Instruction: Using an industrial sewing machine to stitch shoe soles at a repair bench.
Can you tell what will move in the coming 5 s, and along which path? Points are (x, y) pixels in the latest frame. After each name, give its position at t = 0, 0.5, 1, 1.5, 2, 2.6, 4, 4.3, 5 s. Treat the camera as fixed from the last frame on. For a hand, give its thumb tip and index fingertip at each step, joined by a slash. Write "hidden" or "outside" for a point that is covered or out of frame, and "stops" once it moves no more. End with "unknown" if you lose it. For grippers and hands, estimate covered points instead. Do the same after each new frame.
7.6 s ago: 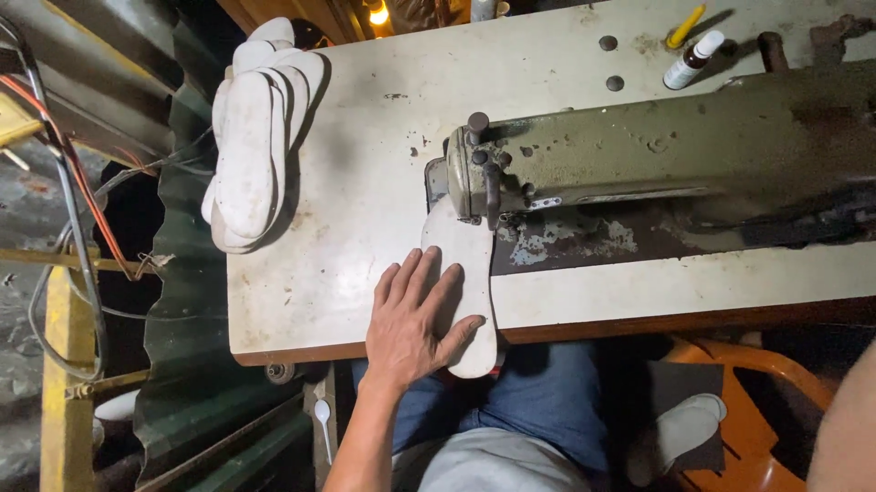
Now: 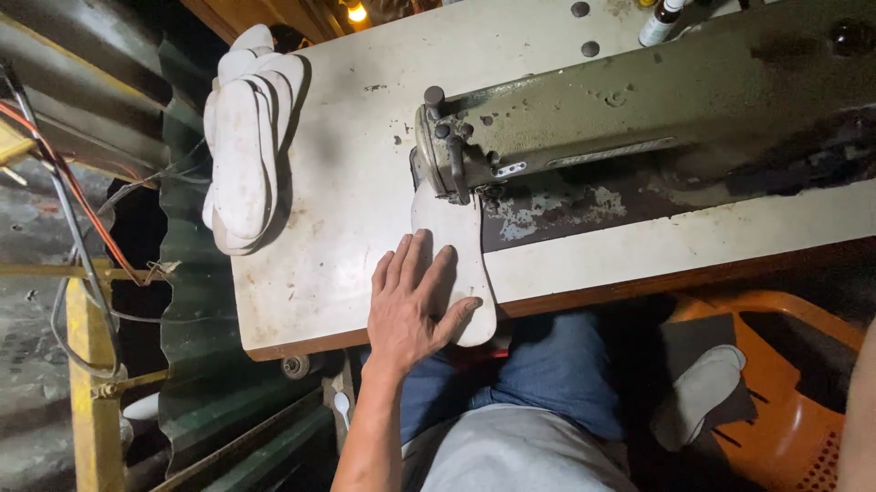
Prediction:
white shoe insole: (450, 254) (446, 239) (446, 233) (447, 221) (446, 204) (442, 196) (436, 162) (432, 158) (408, 160)
left hand: (479, 303)/(450, 248) (471, 287)/(442, 234) (463, 277)/(438, 223) (466, 269)/(434, 215) (474, 300)/(438, 226) (468, 287)/(436, 225) (465, 253)/(435, 182) (466, 246)/(431, 181) (451, 248)/(417, 193)

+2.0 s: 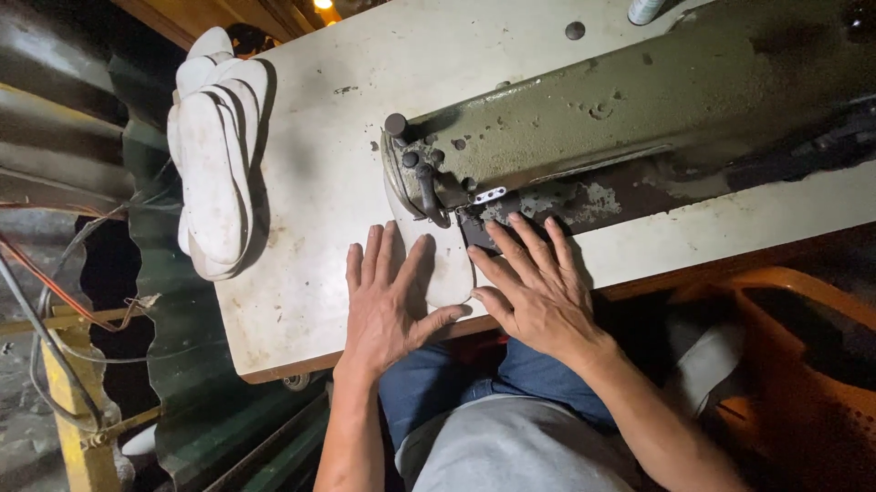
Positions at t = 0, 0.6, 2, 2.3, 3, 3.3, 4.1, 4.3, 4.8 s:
white shoe insole: (430, 213) (425, 204) (417, 167) (412, 162) (386, 167) (374, 190) (421, 271) (433, 275) (437, 273)
left hand: (466, 311)/(424, 235) (460, 298)/(422, 234) (455, 261)/(418, 186) (455, 254)/(414, 186) (439, 258)/(399, 200) (435, 272)/(398, 222) (487, 327)/(452, 278) (495, 352)/(470, 297) (462, 370)/(442, 322)
right hand: (471, 290)/(465, 249) (465, 281)/(466, 246) (462, 270)/(463, 231) (462, 271)/(463, 233) (464, 273)/(463, 235) (465, 274)/(462, 234) (466, 272)/(465, 230) (472, 269)/(466, 229) (477, 266)/(467, 230)

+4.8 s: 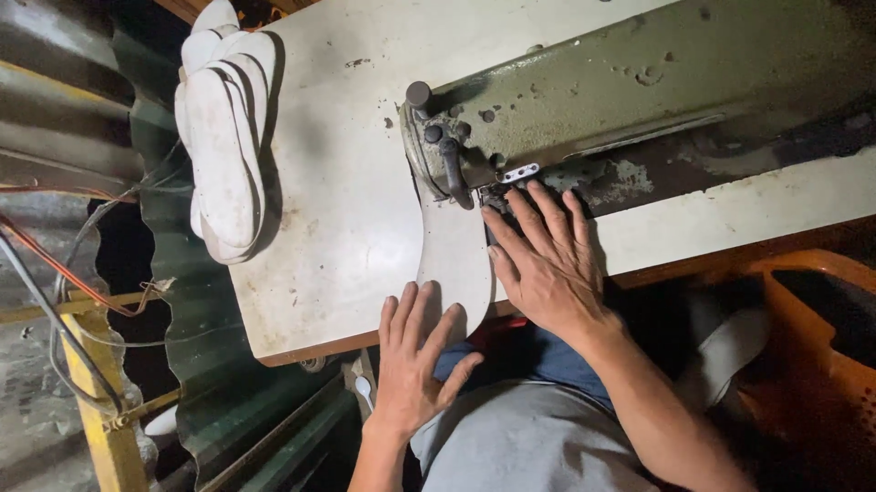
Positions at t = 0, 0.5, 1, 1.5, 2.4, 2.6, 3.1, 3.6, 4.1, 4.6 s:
white shoe insole: (453, 256) (454, 245) (449, 231) (449, 217) (441, 194) (440, 186) (434, 171) (425, 164) (412, 161) (400, 161)
left hand: (479, 355)/(459, 306) (465, 331)/(450, 295) (462, 317)/(448, 285) (467, 305)/(451, 273) (463, 279)/(446, 249) (464, 272)/(445, 243) (465, 258)/(440, 229) (464, 261)/(439, 226) (453, 252)/(438, 228) (460, 244)/(427, 199)

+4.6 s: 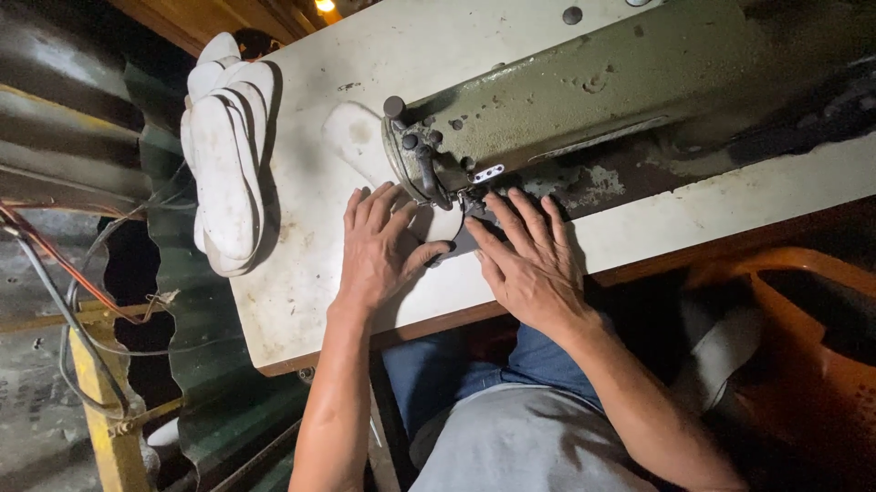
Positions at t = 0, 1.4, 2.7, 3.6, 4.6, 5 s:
white shoe insole: (391, 174) (390, 246) (430, 254) (433, 243) (433, 203) (428, 185)
left hand: (450, 249)/(418, 208) (445, 258)/(420, 225) (466, 341)/(453, 298) (497, 319)/(481, 265) (435, 249)/(421, 201) (434, 236)/(419, 182)

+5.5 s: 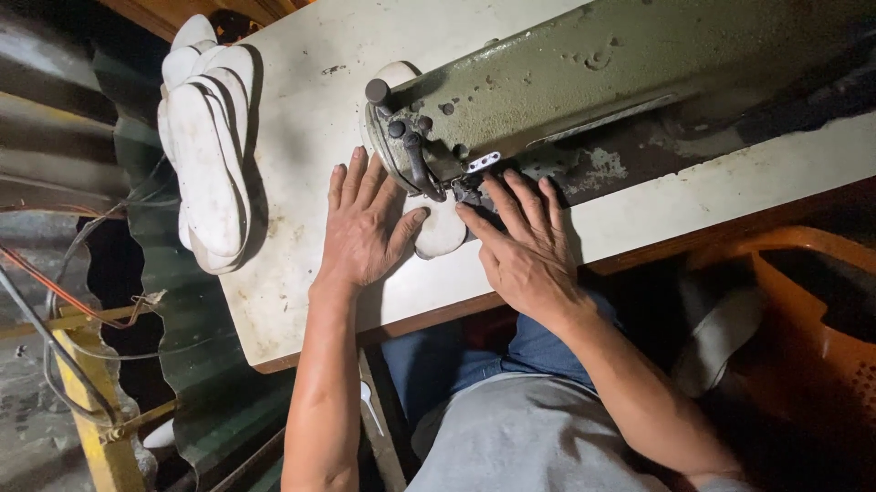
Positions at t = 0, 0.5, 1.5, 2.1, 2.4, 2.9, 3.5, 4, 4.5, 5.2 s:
white shoe insole: (415, 163) (413, 150) (392, 143) (370, 206) (373, 226) (394, 246) (442, 256) (443, 255) (439, 247) (433, 232)
left hand: (427, 214)/(406, 159) (423, 200)/(401, 149) (404, 188)/(375, 145) (410, 261)/(379, 222) (416, 280)/(386, 241) (430, 307)/(399, 269) (457, 342)/(461, 316) (465, 343)/(450, 296) (451, 324)/(438, 283) (446, 308)/(436, 267)
right hand: (490, 235)/(458, 210) (490, 235)/(459, 209) (463, 241)/(461, 203) (462, 240)/(462, 203) (462, 240)/(462, 202) (464, 241)/(462, 205) (479, 234)/(461, 204) stops

